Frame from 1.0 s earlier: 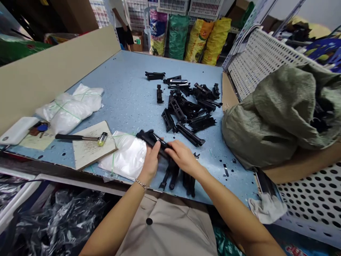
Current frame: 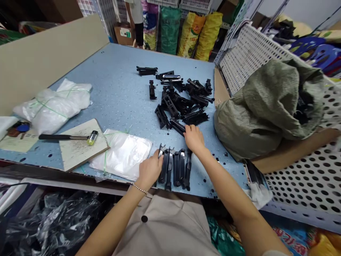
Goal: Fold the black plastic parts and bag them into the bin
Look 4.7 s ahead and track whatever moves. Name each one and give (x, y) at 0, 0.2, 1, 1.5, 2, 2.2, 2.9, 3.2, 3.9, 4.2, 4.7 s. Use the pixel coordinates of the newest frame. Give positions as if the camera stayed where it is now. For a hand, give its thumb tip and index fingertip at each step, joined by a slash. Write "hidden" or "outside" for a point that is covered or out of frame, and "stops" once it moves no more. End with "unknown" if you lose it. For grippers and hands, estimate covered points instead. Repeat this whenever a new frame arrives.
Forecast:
black plastic folding part: (196, 117) (196, 117) (196, 117) (198, 117) (183, 163) (173, 156) (159, 153) (158, 155) (153, 146) (136, 148) (125, 141)
black plastic folding part: (179, 128) (183, 127) (157, 151) (163, 167) (158, 147) stops
black plastic folding part: (160, 162) (161, 167) (171, 168) (178, 169) stops
black plastic folding part: (185, 169) (185, 169) (185, 169) (185, 169) (185, 169) (185, 169) (185, 169) (193, 157) (196, 154) stops
left hand: (160, 156)/(157, 152) (168, 154)/(164, 144) (162, 145)/(161, 137) (159, 156)/(155, 150) (174, 143)/(195, 162) (174, 151)/(181, 154) (160, 148)/(160, 157) (155, 148)/(160, 156) (136, 160)/(136, 161) (129, 155)/(127, 158) (117, 155)/(111, 157)
right hand: (184, 133)/(184, 130) (188, 134)/(186, 130) (165, 166)/(168, 168) (192, 122)/(186, 118) (191, 143)/(186, 139) (191, 141)/(186, 136) (186, 163)/(183, 166) (191, 156)/(191, 144) (162, 160)/(159, 154) (151, 158)/(146, 157) (139, 152)/(139, 150)

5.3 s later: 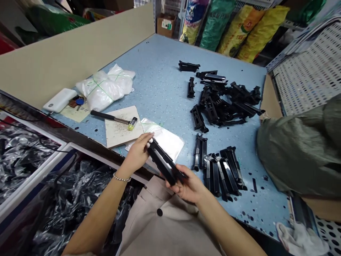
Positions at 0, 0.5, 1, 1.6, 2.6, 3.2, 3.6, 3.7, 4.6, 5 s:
black plastic folding part: (165, 163) (157, 147) (176, 148) (196, 149) hidden hidden hidden hidden hidden hidden
black plastic folding part: (200, 152) (200, 152) (201, 153) (197, 149) (175, 167) (175, 152) (92, 202) (81, 204) hidden hidden
black plastic folding part: (211, 174) (211, 174) (211, 174) (211, 174) (211, 174) (211, 174) (211, 174) (211, 174) (191, 152) (188, 178)
clear plastic bag: hidden hidden hidden (165, 149) (160, 149) (174, 148) (76, 188) (57, 199) hidden hidden
clear plastic bag: hidden hidden hidden hidden hidden hidden hidden hidden (168, 160) (176, 148)
left hand: (148, 148)/(155, 135) (160, 179)/(172, 164) unknown
right hand: (179, 163)/(169, 172) (160, 176)/(157, 163) (204, 158)/(209, 157) (196, 159)/(192, 152) (182, 177)/(177, 175) (176, 164)/(174, 160) (187, 179)/(182, 173) (199, 174)/(197, 172) (190, 157)/(186, 161) (194, 179)/(188, 178)

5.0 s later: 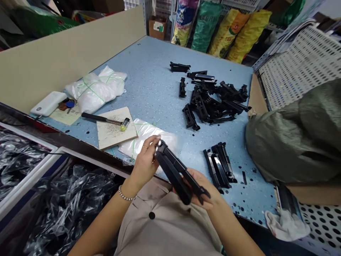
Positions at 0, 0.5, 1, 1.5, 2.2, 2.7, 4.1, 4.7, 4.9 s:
black plastic folding part: (178, 173) (182, 165) (146, 163) (73, 168) hidden hidden hidden hidden hidden
black plastic folding part: (215, 169) (215, 169) (215, 169) (215, 169) (215, 170) (204, 169) (152, 145) hidden hidden
black plastic folding part: (225, 162) (225, 162) (225, 162) (225, 162) (225, 162) (225, 162) (225, 162) (224, 156) (214, 156)
clear plastic bag: (166, 146) (164, 141) (148, 158) (74, 168) hidden hidden hidden hidden hidden
clear plastic bag: hidden hidden hidden hidden hidden (159, 146) (152, 142) hidden hidden
left hand: (157, 154)/(161, 138) (158, 167)/(158, 148) (152, 194)/(161, 184) (80, 174)/(82, 172) (154, 152)/(154, 151) (157, 148)/(154, 151) (152, 170)/(163, 153) unknown
right hand: (183, 174)/(179, 174) (180, 169)/(171, 173) (159, 174)/(163, 151) (169, 171)/(164, 168) (222, 168)/(218, 162) (211, 173)/(208, 169) (154, 160)/(155, 149) (221, 157)/(222, 151) (216, 164)/(208, 158)

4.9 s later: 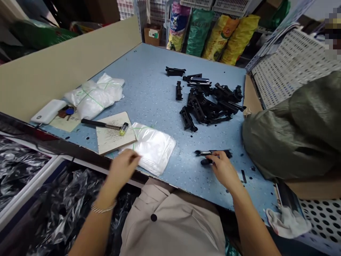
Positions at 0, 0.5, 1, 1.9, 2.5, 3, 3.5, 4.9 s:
black plastic folding part: (213, 156) (208, 153) (159, 133) (155, 154) (112, 188) hidden hidden hidden
black plastic folding part: (188, 119) (188, 119) (188, 119) (188, 119) (188, 119) (188, 119) (187, 115) (192, 166)
clear plastic bag: hidden (157, 146) (152, 148) (148, 144) (118, 179) hidden hidden hidden
left hand: (139, 158)/(137, 159) (156, 144)/(151, 148) (146, 145)/(140, 146) (139, 153)/(146, 137) (122, 212)/(135, 196) unknown
right hand: (216, 164)/(208, 158) (209, 164)/(207, 157) (159, 143)/(158, 143) (160, 162)/(156, 160) (144, 192)/(144, 189) (160, 176)/(160, 176) (187, 123)/(190, 117) (201, 125)/(199, 125)

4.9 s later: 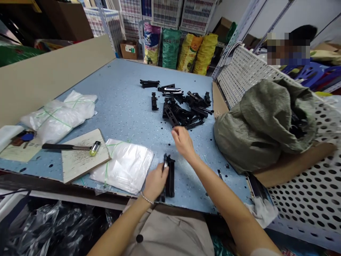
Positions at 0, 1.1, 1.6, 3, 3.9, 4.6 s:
black plastic folding part: (168, 176) (189, 177) stops
black plastic folding part: (172, 117) (159, 157) (168, 178) (193, 170) stops
black plastic folding part: (195, 124) (195, 124) (192, 124) (161, 174) hidden (186, 168)
black plastic folding part: hidden (166, 107) (166, 107) (172, 117) (165, 161) (163, 179)
left hand: (167, 167)/(166, 168) (158, 147)/(159, 143) (168, 168)/(168, 164) (162, 166)/(159, 156) (168, 154)/(165, 146) (162, 168)/(162, 161)
right hand: (173, 134)/(172, 134) (162, 176)/(165, 179) (189, 130)/(184, 127) (173, 127)/(174, 123) (169, 147)/(170, 148) (182, 122)/(178, 119)

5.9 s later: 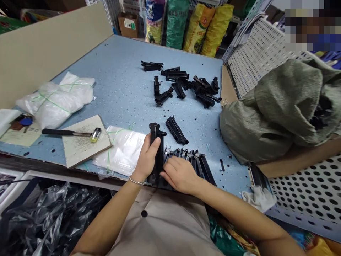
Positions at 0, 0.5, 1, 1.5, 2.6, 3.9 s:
black plastic folding part: (206, 169) (195, 165) (211, 155) stops
black plastic folding part: (157, 151) (163, 161) (153, 158) (153, 148) (134, 138) (54, 213)
clear plastic bag: hidden hidden hidden (135, 152) (122, 151) (64, 209)
left hand: (158, 138)/(158, 134) (165, 151)/(163, 146) (141, 151)/(151, 148) (134, 152)/(131, 157) (107, 154)/(115, 141) (64, 208)/(64, 210)
right hand: (159, 172)/(165, 171) (195, 162)/(196, 148) (159, 181)/(160, 162) (158, 163)/(155, 158) (140, 152)/(139, 150) (143, 133)/(145, 135)

